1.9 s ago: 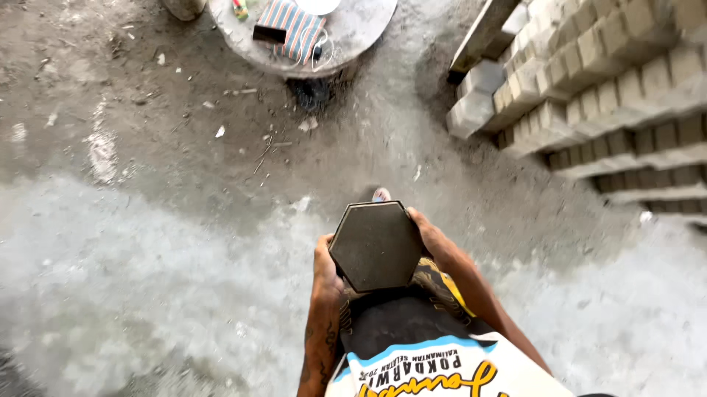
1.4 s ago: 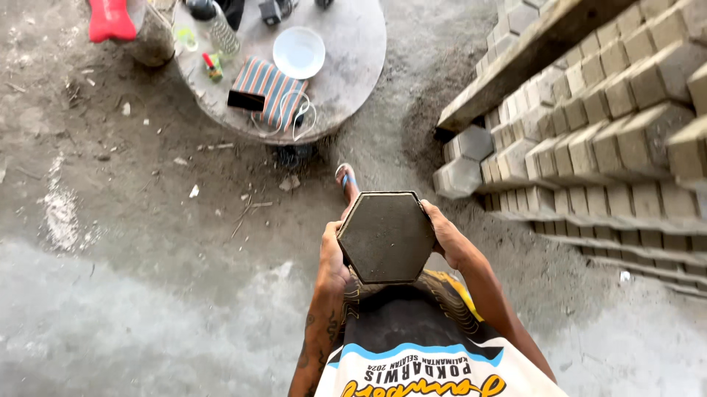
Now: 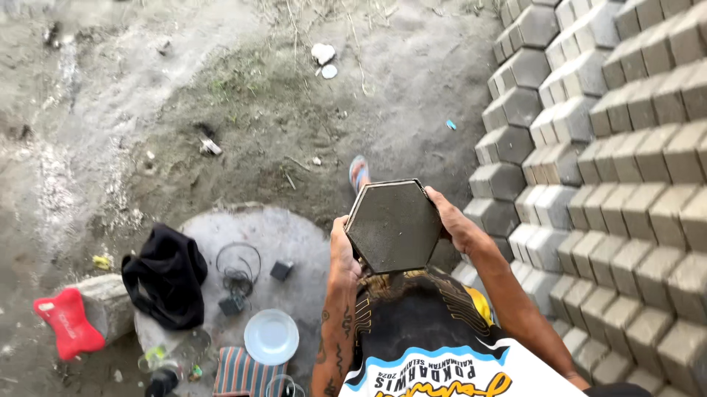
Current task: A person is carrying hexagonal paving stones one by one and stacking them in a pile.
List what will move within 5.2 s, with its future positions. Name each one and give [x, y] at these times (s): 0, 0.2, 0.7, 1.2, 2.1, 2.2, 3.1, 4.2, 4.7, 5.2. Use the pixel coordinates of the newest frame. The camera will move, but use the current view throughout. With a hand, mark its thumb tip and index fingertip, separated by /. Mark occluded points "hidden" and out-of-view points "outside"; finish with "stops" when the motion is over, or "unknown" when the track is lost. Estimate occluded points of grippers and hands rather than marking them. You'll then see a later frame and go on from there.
dark smooth hexagonal paving stone: [394, 226] [391, 129] outside outside outside outside outside outside outside outside
left hand: [351, 216]/[362, 222] [346, 126]/[355, 134] outside outside outside outside outside outside outside outside
right hand: [424, 182]/[417, 199] [425, 89]/[417, 118] outside outside outside outside outside outside outside outside

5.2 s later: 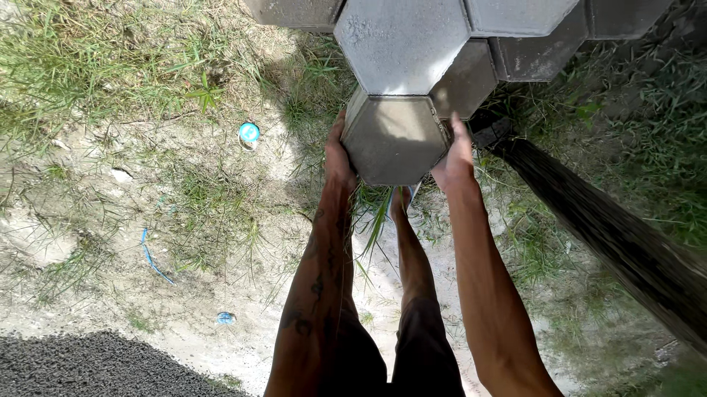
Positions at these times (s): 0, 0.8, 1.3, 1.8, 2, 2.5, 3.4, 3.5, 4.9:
left hand: [343, 121]/[343, 106] [348, 190]/[349, 184] [385, 314]/[387, 303] outside outside outside outside unknown
right hand: [456, 112]/[437, 118] [413, 192]/[398, 194] [407, 333]/[411, 311] outside outside outside outside outside unknown

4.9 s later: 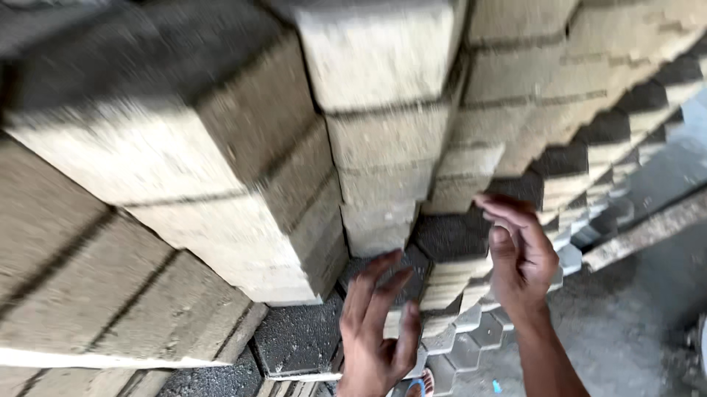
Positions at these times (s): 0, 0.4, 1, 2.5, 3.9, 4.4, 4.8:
left hand: [406, 306]/[408, 277] [423, 229]/[389, 178] [440, 236]/[385, 195] [19, 386]/outside outside/[118, 372] outside unknown
right hand: [495, 233]/[486, 209] [491, 157]/[496, 171] [453, 173]/[499, 84] [106, 320]/[67, 268] unknown

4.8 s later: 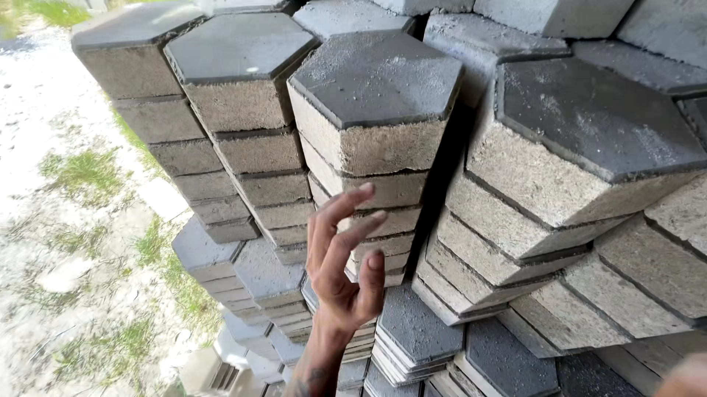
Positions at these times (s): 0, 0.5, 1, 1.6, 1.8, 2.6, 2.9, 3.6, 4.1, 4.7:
grey speckled hexagonal paving stone: [376, 95] [367, 97] [334, 85] [350, 90] [370, 95] [336, 132] [348, 131] [324, 125] [326, 123] [334, 95]
left hand: [376, 252]/[384, 221] [366, 165]/[314, 114] [340, 162]/[287, 110] [365, 183]/[300, 113] [373, 180]/[301, 112] [303, 191]/[246, 129] [376, 235]/[293, 152] [308, 197]/[272, 128] [294, 173]/[274, 109] [337, 224]/[327, 120]

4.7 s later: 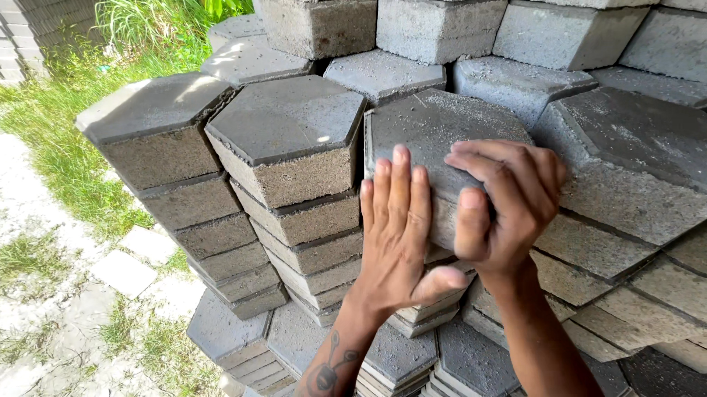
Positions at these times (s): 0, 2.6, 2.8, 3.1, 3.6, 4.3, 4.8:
grey speckled hexagonal paving stone: [447, 154] [481, 187] [477, 192] [438, 155] stops
dark dusty hexagonal paving stone: [632, 152] [632, 152] [632, 152] [632, 152] [632, 152] [684, 135] [696, 143]
left hand: [462, 286]/[418, 177] [454, 201]/[443, 145] [448, 199]/[437, 151] [445, 214]/[419, 140] [591, 310]/[583, 255] [614, 233]/[589, 181] [592, 153]/[535, 118]
right hand: [473, 190]/[449, 161] [440, 278]/[496, 242] [451, 297]/[490, 248] [428, 300]/[457, 263] [647, 297]/[706, 273] outside [655, 216]/outside

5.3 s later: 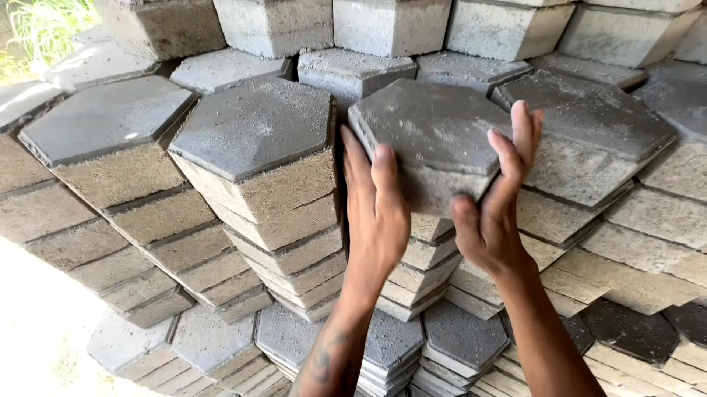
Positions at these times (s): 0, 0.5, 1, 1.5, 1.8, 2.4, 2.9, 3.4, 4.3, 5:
dark dusty hexagonal paving stone: [433, 141] [434, 149] [432, 150] [433, 160] [437, 166] [421, 197] [429, 195] [436, 156] [415, 144] [415, 144]
left hand: [380, 150]/[344, 129] [419, 158]/[346, 118] [408, 163]/[344, 125] [401, 194]/[346, 141] [419, 239]/[350, 174] [401, 282]/[348, 225] [373, 252]/[338, 196] [446, 238]/[440, 149] [246, 253]/[191, 228] [281, 231]/[213, 201]
right hand: [459, 201]/[487, 134] [468, 207]/[486, 151] [473, 233]/[456, 169] [466, 278]/[483, 185] [472, 233]/[519, 151] [437, 283]/[492, 206] [447, 289]/[493, 210] [473, 220]/[470, 174] [413, 227]/[416, 202] [457, 255]/[467, 240]

